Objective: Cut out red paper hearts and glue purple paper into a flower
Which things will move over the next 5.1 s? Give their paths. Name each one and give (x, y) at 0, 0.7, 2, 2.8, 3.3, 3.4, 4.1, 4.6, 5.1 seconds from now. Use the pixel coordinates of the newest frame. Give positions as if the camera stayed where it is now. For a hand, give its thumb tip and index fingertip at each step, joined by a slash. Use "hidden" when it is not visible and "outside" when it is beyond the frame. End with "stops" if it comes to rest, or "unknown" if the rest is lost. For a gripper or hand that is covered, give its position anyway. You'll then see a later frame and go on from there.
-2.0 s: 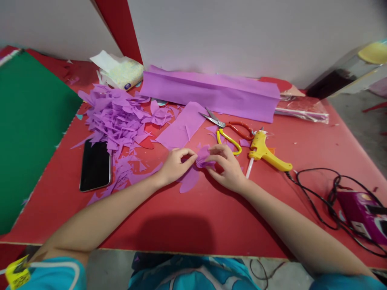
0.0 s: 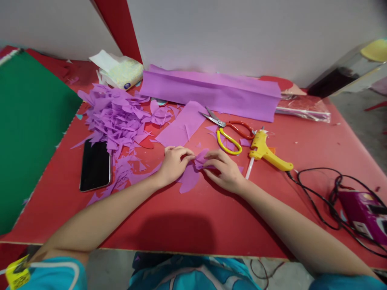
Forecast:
purple paper flower: (201, 160) (205, 173) (205, 174) (203, 177) (206, 172) (207, 168) (207, 166) (207, 159) (211, 161)
left hand: (193, 155)/(195, 159) (201, 164)/(198, 164) (202, 166)/(201, 172) (210, 170)/(208, 166) (198, 153)/(201, 156) (195, 150)/(200, 154) (203, 167)/(203, 162) (201, 168)/(202, 155) (203, 170)/(203, 169)
right hand: (206, 169)/(203, 167) (203, 166)/(203, 167) (205, 169)/(205, 170) (209, 173)/(209, 175) (211, 168)/(210, 171) (213, 160)/(212, 160) (214, 158)/(208, 155) (210, 162)/(209, 164) (217, 167)/(214, 171)

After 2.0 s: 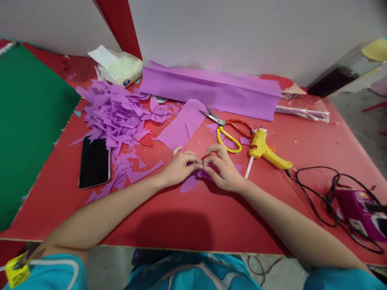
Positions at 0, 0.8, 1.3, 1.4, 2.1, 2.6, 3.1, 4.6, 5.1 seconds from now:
purple paper flower: (204, 172) (203, 174) (205, 170) (207, 166) (206, 164) (207, 157) (211, 159) (209, 164) (212, 170)
left hand: (201, 164)/(201, 170) (210, 168)/(208, 164) (198, 151)/(201, 154) (195, 148)/(200, 152) (203, 165)/(203, 160) (201, 166)/(202, 153) (203, 168)/(203, 167) (203, 163)/(202, 164) (202, 164)/(202, 164)
right hand: (205, 167)/(204, 168) (209, 171)/(209, 173) (211, 166)/(210, 168) (213, 158)/(212, 158) (214, 157)/(208, 153) (210, 160)/(208, 162) (217, 165)/(214, 169) (212, 163)/(208, 167) (215, 159)/(210, 155)

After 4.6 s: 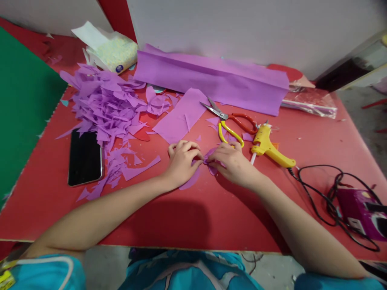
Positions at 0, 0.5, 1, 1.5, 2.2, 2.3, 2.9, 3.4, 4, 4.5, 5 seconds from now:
purple paper flower: (209, 161) (212, 167) (216, 155) (211, 164) (210, 171) (210, 171) (209, 174) (210, 170) (209, 171) (210, 173) (213, 162)
left hand: (203, 160)/(202, 161) (201, 160)/(202, 161) (204, 160)/(206, 152) (209, 165)/(208, 157) (211, 165)/(208, 165) (210, 165)/(208, 165) (211, 167)/(207, 164) (209, 164)/(206, 164) (210, 165)/(207, 165) (211, 165)/(208, 163) (207, 158)/(202, 158)
right hand: (212, 160)/(208, 164) (216, 156)/(210, 151) (228, 146)/(228, 148) (217, 159)/(218, 147) (214, 160)/(214, 164) (213, 161)/(213, 165) (207, 167)/(212, 164) (211, 160)/(213, 163) (210, 161)/(211, 164) (209, 163)/(214, 161) (208, 163)/(209, 161)

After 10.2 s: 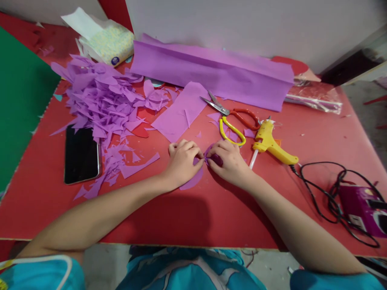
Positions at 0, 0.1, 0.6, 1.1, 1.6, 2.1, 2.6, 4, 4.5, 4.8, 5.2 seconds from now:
right hand: (210, 159)/(208, 159) (210, 159)/(208, 158) (210, 159)/(208, 159) (211, 160)/(208, 159) (210, 160)/(207, 159) (212, 156)/(208, 157) (210, 155)/(208, 158) (212, 157)/(211, 158) (211, 157)/(208, 158) (212, 161)/(207, 158) (208, 158)/(206, 149)

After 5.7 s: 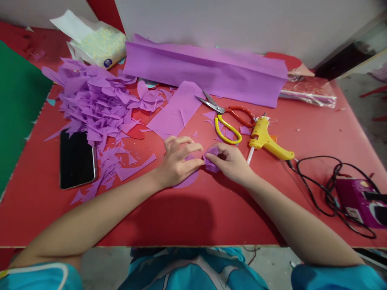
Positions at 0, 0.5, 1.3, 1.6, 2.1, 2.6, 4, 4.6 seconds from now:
purple paper flower: (211, 160) (210, 161) (208, 154) (210, 150) (208, 147) (212, 149) (212, 149) hidden
left hand: (202, 163)/(203, 165) (201, 158)/(200, 160) (195, 149)/(197, 151) (190, 145)/(195, 144) (188, 163)/(187, 161) (189, 165)/(188, 166) (188, 163)/(187, 160) (186, 161)/(186, 159)
right hand: (206, 154)/(207, 159) (208, 147)/(209, 155) (209, 150)/(210, 149) (214, 148)/(215, 143) (205, 163)/(200, 161) (231, 147)/(239, 135) (196, 156)/(196, 158) (197, 156)/(194, 158)

